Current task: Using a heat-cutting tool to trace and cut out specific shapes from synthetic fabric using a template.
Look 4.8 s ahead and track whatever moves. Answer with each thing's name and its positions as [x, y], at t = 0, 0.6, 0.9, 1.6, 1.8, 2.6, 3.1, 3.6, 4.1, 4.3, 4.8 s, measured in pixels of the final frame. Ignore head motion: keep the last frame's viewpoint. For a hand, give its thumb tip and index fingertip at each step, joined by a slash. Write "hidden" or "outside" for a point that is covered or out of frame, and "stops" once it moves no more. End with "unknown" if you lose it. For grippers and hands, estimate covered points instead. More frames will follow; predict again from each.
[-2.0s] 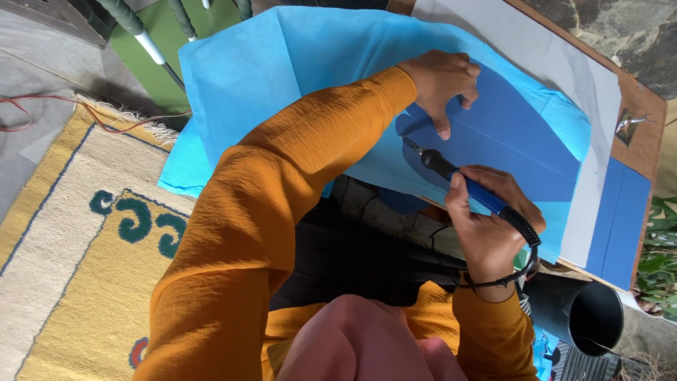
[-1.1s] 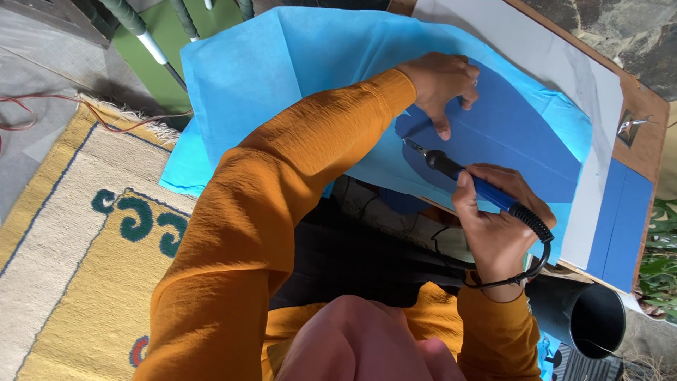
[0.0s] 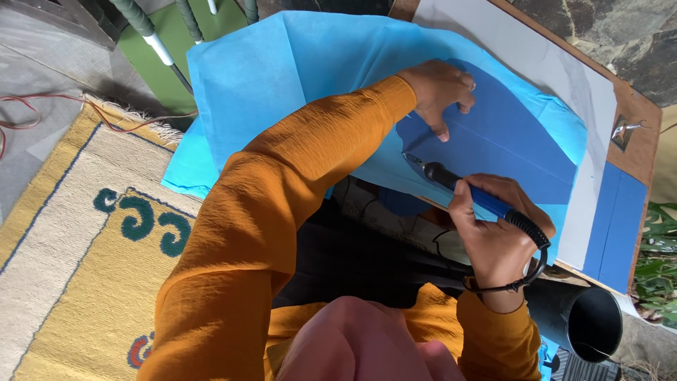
blue and black soldering iron: [470, 192] [468, 193] [478, 205] [489, 208] [496, 210] [514, 213] [526, 223] [532, 222] [546, 221] [542, 220] [553, 219]
left hand: [443, 142]/[461, 111] [437, 154]/[462, 113] [437, 155]/[462, 112] [435, 153]/[455, 115] [434, 149]/[464, 120] [437, 161]/[460, 124] [434, 165]/[461, 125] [434, 165]/[459, 124] [436, 171]/[458, 127] [436, 172]/[458, 126] [439, 173]/[469, 134]
right hand: [459, 176]/[465, 186] [459, 178]/[466, 183] [467, 194]/[474, 196] [478, 196]/[481, 194] [488, 197]/[491, 198] [500, 200]/[503, 201] [515, 210]/[516, 211] [521, 207]/[519, 212] [532, 211]/[531, 211] [529, 209]/[528, 210] [540, 210]/[540, 209]

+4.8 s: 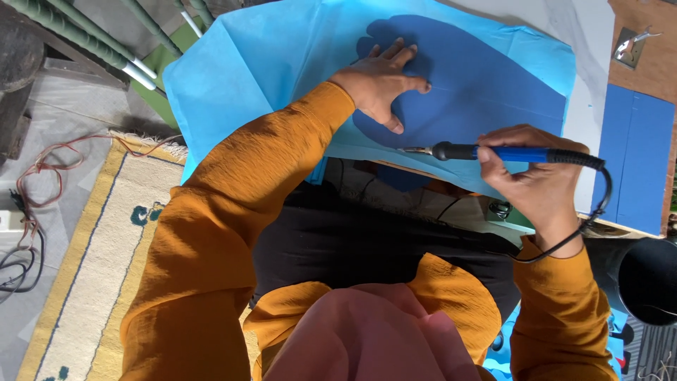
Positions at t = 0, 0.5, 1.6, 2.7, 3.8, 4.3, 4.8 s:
blue and black soldering iron: [495, 153] [516, 156] [547, 154] [563, 149] [602, 146] [611, 144] [620, 141]
left hand: [398, 134]/[426, 87] [411, 140]/[425, 94] [412, 140]/[435, 101] [423, 140]/[464, 112] [427, 142]/[469, 128] [430, 133]/[480, 131] [431, 126]/[488, 132]
right hand: [477, 147]/[482, 146] [499, 145]/[500, 149] [532, 143]/[531, 149] [549, 141]/[551, 145] [588, 137]/[592, 140] [600, 135]/[603, 134] [610, 128]/[614, 133]

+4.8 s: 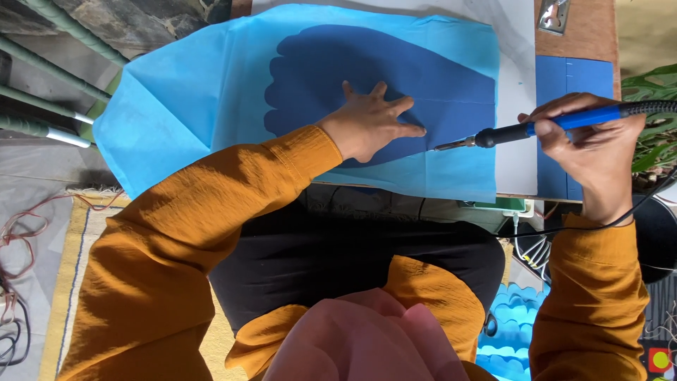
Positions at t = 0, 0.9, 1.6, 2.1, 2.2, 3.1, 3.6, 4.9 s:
blue and black soldering iron: [544, 127] [559, 122] [572, 115] [588, 111] [586, 112] [605, 109] [610, 105] [615, 104]
left hand: [364, 138]/[423, 133] [371, 141]/[423, 138] [383, 135]/[442, 132] [386, 139]/[439, 132] [386, 140]/[453, 127] [390, 142]/[458, 125] [386, 145]/[456, 126] [386, 146]/[455, 125]
right hand: [530, 116]/[537, 119] [546, 111]/[551, 113] [559, 107]/[563, 105] [578, 98]/[581, 101] [574, 102]/[578, 102] [596, 97]/[598, 96] [600, 94]/[600, 94] [607, 92]/[609, 92]

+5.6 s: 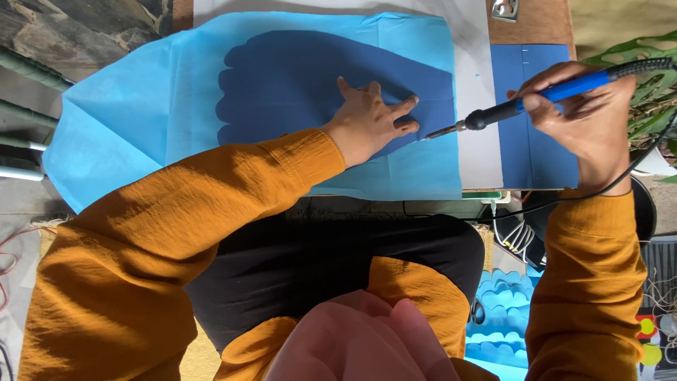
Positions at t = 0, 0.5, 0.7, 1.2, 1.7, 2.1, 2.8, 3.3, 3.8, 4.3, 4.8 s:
blue and black soldering iron: [533, 102] [507, 112] [499, 117] [461, 133] [443, 142] [431, 148] [397, 168] [389, 176] outside [538, 40] [518, 43]
left hand: [350, 151]/[415, 125] [347, 151]/[415, 126] [340, 159]/[401, 113] [340, 159]/[398, 111] [341, 161]/[389, 110] [341, 160]/[388, 112] [342, 160]/[388, 112] [343, 158]/[387, 112] [344, 162]/[394, 113] [340, 160]/[388, 111] [336, 161]/[414, 113]
right hand: [517, 94]/[524, 95] [494, 108]/[496, 106] [483, 113]/[486, 110] [444, 133]/[445, 127] [427, 143]/[427, 136] [413, 150]/[415, 143] [382, 171]/[385, 161] [371, 182]/[373, 171] outside [578, 24]/[544, 19] [552, 45]/[507, 26]

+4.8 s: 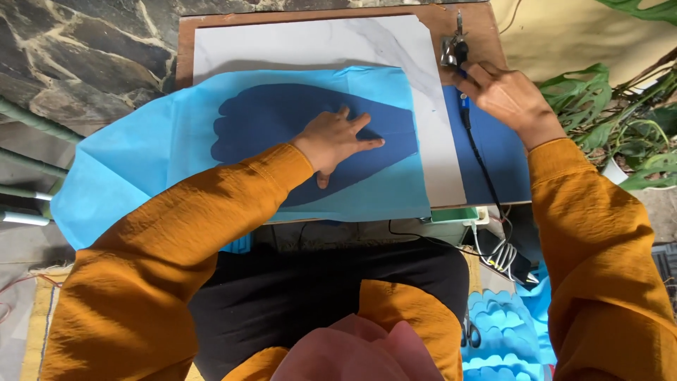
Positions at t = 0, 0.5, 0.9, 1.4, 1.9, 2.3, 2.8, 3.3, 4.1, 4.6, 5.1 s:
light blue fabric sheet: [180, 146] [179, 157] [176, 170] [168, 173] [154, 173] [161, 167] [179, 150] [186, 146] [182, 149] stops
left hand: [317, 188]/[382, 143] [320, 190]/[369, 149] [323, 186]/[351, 148] [328, 175]/[346, 154] [331, 170]/[348, 152] [326, 175]/[344, 153] [352, 180]/[377, 139] [349, 179]/[377, 142] [349, 182]/[384, 143] [348, 180]/[384, 143] [349, 180]/[380, 136]
right hand: [489, 82]/[450, 70] [361, 231]/[361, 198] [318, 243]/[309, 218] [280, 231]/[266, 222] [258, 225]/[256, 223] [309, 216]/[303, 197] [408, 183]/[418, 143] [413, 182]/[422, 146] [415, 185]/[424, 153] [410, 108]/[413, 86] [388, 95]/[385, 70]

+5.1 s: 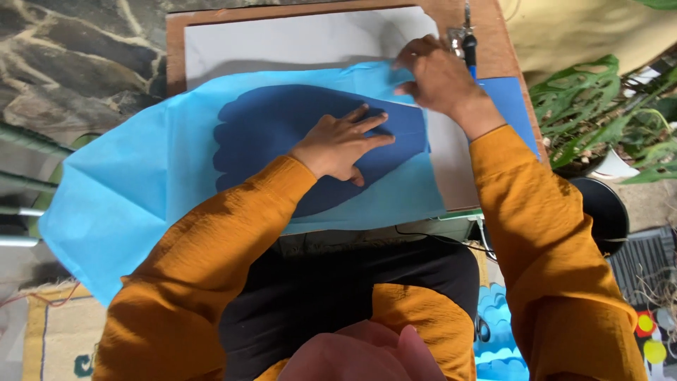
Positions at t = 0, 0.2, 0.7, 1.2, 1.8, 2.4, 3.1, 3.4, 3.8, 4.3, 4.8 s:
light blue fabric sheet: [180, 159] [182, 164] [183, 173] [181, 174] [183, 178] [188, 184] [189, 191] [188, 189] [188, 192] [175, 198] [184, 197]
left hand: [360, 184]/[391, 137] [360, 184]/[380, 132] [361, 183]/[373, 126] [362, 182]/[365, 121] [361, 182]/[365, 123] [356, 155]/[350, 121] [348, 150]/[338, 110] [350, 151]/[325, 99] [352, 159]/[321, 101] [350, 148]/[315, 97] [349, 146]/[317, 101]
right hand: [396, 93]/[393, 67] [359, 96]/[361, 68] [362, 81]/[360, 63] [345, 82]/[354, 63] [310, 79]/[325, 58] [281, 80]/[285, 64] [237, 93]/[243, 67] [225, 101]/[221, 72] [214, 119]/[205, 82] [198, 160]/[155, 98] outside

